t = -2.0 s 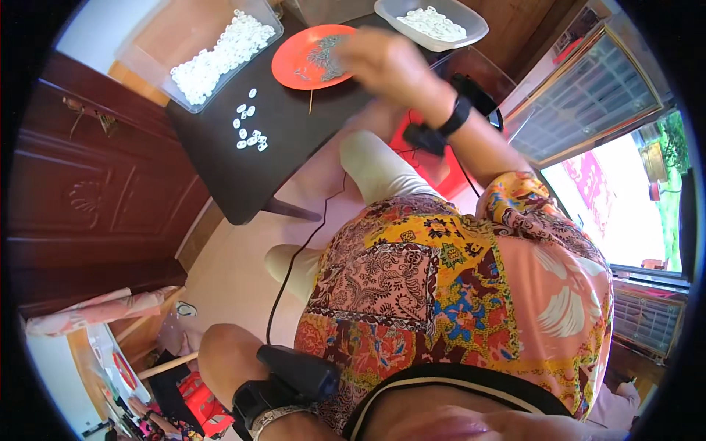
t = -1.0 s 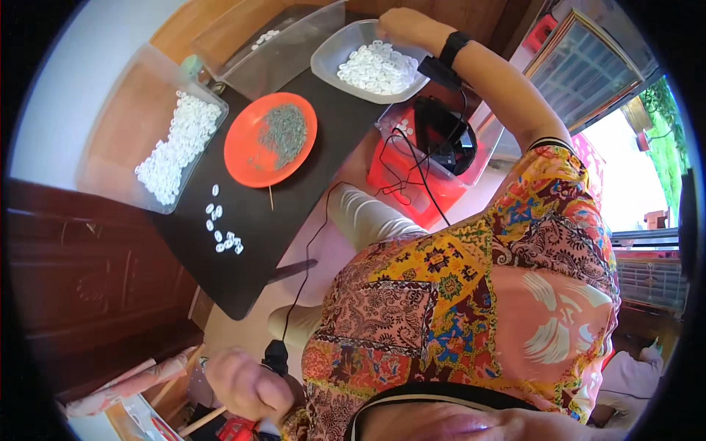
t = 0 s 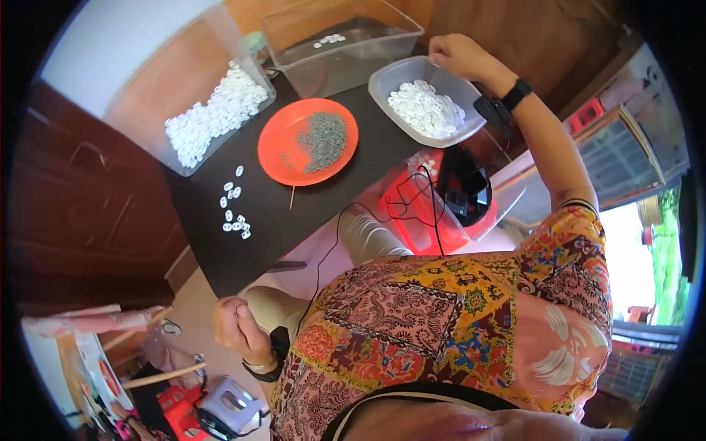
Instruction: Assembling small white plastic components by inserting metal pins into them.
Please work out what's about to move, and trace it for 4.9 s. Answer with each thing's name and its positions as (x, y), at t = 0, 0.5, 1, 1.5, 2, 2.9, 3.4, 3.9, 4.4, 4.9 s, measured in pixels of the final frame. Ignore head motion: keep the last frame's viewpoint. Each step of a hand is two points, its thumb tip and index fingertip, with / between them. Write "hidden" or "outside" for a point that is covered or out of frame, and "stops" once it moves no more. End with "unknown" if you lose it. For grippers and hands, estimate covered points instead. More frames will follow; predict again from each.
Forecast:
small white two-hole plastic insert: (231, 195) (231, 195) (231, 195) (231, 183) (248, 285) (271, 291) (249, 300) (248, 310) (245, 311) (241, 320)
left hand: (240, 307)/(244, 305) (240, 314)/(243, 313) (240, 327)/(243, 329) (235, 330)/(240, 330) (249, 286)/(255, 286) (268, 290)/(272, 297) (248, 302)/(253, 307) (246, 311)/(249, 316) (244, 312)/(249, 316) (238, 320)/(243, 322)
right hand: (431, 59)/(435, 56) (315, 10)/outside (236, 178)/(230, 174) (237, 172)/(235, 168) (255, 277)/(250, 275) (265, 253)/(263, 244) (292, 121)/(292, 115) (288, 124)/(292, 117) (295, 118)/(299, 112) (293, 121)/(292, 109)

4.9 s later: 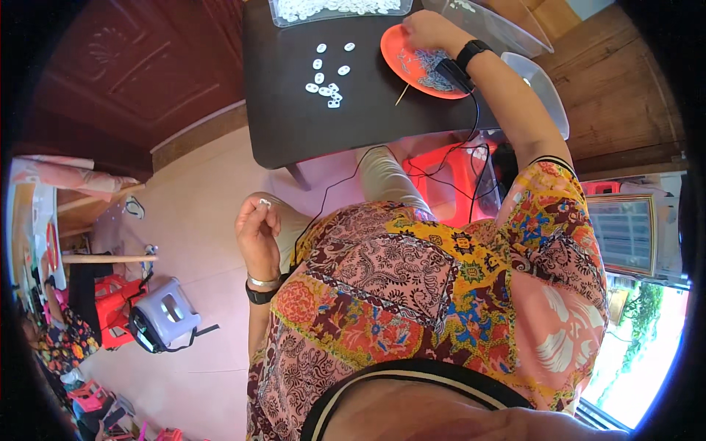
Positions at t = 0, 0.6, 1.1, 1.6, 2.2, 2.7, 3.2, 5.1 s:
small white two-hole plastic insert: (265, 203) (264, 196) (265, 182) (271, 124) (283, 117) (285, 117) (285, 115) hidden
left hand: (261, 202)/(266, 207) (259, 198)/(265, 203) (260, 185)/(266, 189) (267, 127)/(272, 133) (280, 117)/(285, 125) stops
right hand: (410, 42)/(412, 33) (351, 72)/(346, 65) (329, 79)/(327, 73) (428, 30)/(427, 26) (419, 47)/(415, 43) (419, 43)/(421, 38) (423, 33)/(421, 32) (425, 52)/(432, 50)

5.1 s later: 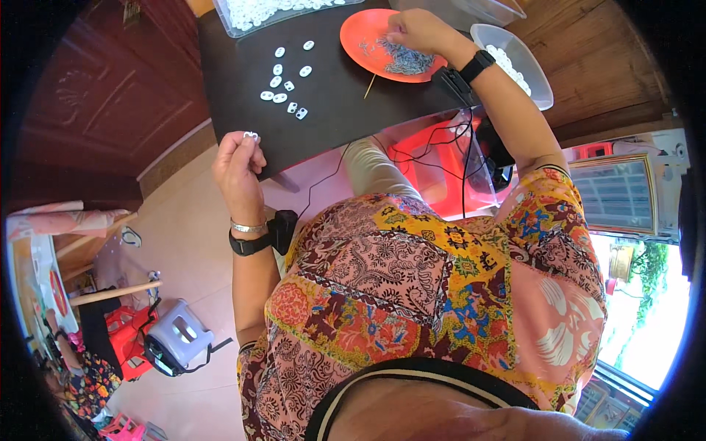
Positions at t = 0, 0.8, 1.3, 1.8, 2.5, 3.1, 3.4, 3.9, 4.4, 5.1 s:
small white two-hole plastic insert: (289, 86) (289, 86) (289, 86) (289, 86) (294, 82) (299, 79) (304, 87) stops
right hand: (390, 37)/(397, 34) (373, 43)/(380, 39) (297, 46)/(293, 38) (296, 68)/(295, 60) (303, 79)/(306, 75) (305, 75)/(302, 70) (307, 22)/(307, 18) outside (386, 44)/(383, 39) (385, 19)/(381, 15)

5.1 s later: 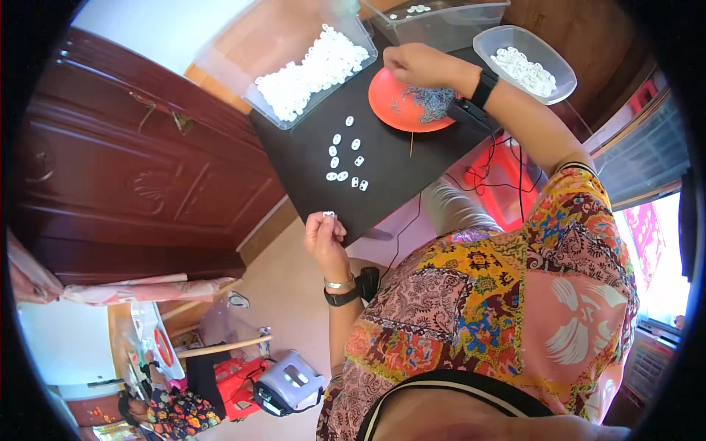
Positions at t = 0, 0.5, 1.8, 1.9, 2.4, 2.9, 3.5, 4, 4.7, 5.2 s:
small white two-hole plastic insert: (329, 215) (325, 203) (354, 239) (354, 238) (356, 239) (358, 237) (347, 243) (344, 249) (346, 253) (340, 250)
white oval plastic shell: (342, 176) (342, 176) (342, 176) (342, 176) (342, 176) (342, 176) (342, 176) (344, 175) (340, 201) (348, 237)
small metal pin: hidden hidden (356, 235) (355, 235) (356, 235) (351, 236) (346, 237) (342, 243) (344, 247) (336, 245)
left hand: (326, 215)/(331, 219) (324, 208)/(332, 211) (354, 241)/(360, 241) (354, 241)/(361, 242) (357, 242)/(363, 244) (357, 241)/(364, 243) (347, 246)/(355, 247) (341, 251)/(349, 254) (344, 255)/(352, 257) (338, 254)/(347, 251)
right hand: (400, 74)/(395, 70) (399, 126)/(404, 128) (352, 228)/(357, 230) (352, 229)/(358, 230) (353, 230)/(359, 233) (354, 230)/(359, 232) (359, 215)/(360, 214) (350, 171)/(344, 166) (346, 201)/(329, 199) (350, 234)/(341, 233)

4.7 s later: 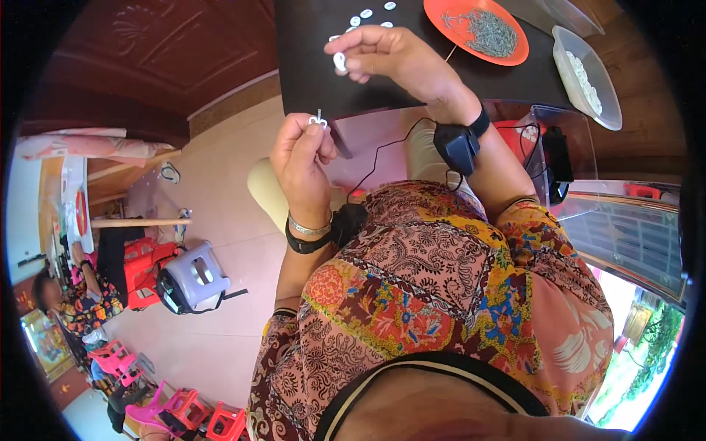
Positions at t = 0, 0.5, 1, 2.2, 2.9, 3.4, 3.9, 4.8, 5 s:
small white two-hole plastic insert: (318, 122) (313, 115) (304, 114) (317, 119) (326, 125) (328, 126) stops
white oval plastic shell: (340, 63) (333, 106) (334, 106) (330, 113) (337, 105) (337, 108) stops
small metal pin: (319, 114) (310, 106) (302, 106) (315, 110) (327, 117) (330, 119) (330, 120) hidden hidden
left hand: (314, 124)/(323, 131) (308, 118)/(322, 120) (296, 118)/(309, 119) (308, 122)/(320, 123) (321, 127)/(328, 135) (324, 129)/(331, 139) (326, 129)/(332, 139) (330, 127)/(336, 137) (330, 128)/(338, 135)
right hand: (349, 63)/(329, 54) (334, 102)/(323, 98) (338, 101)/(326, 100) (336, 111)/(326, 107) (343, 103)/(335, 101) (342, 108)/(336, 105) (341, 112)/(333, 105) (340, 116)/(332, 110) (341, 115)/(330, 111)

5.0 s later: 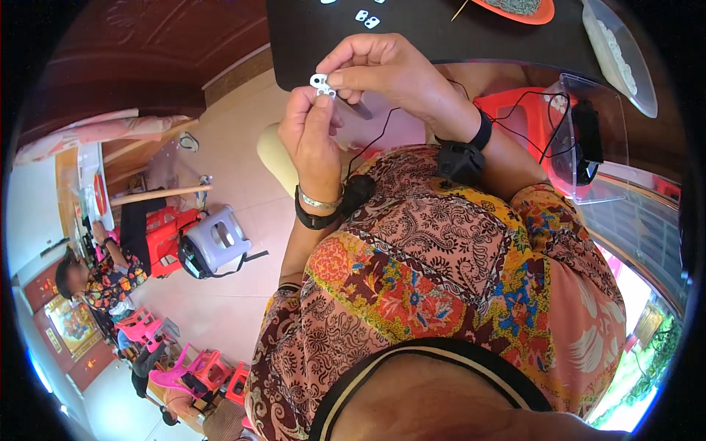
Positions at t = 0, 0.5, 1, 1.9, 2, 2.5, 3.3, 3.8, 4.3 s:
small white two-hole plastic insert: (325, 93) (311, 94) (281, 74) (285, 67) (288, 64) (274, 4) (341, 2) (356, 4) outside
white oval plastic shell: (320, 80) (323, 83) (317, 94) (313, 105) (314, 105) outside (372, 0) (362, 10) outside
left hand: (323, 95)/(334, 101) (305, 99)/(316, 101) (278, 79)/(290, 77) (284, 70)/(298, 68) (287, 67)/(297, 66) (276, 11)/(278, 10) (336, 4)/(344, 7) (353, 7)/(358, 13) outside
right hand: (333, 81)/(322, 77) (335, 78)/(322, 78) (333, 86)/(327, 88) (325, 96)/(321, 102) (326, 95)/(322, 101) outside outside outside outside

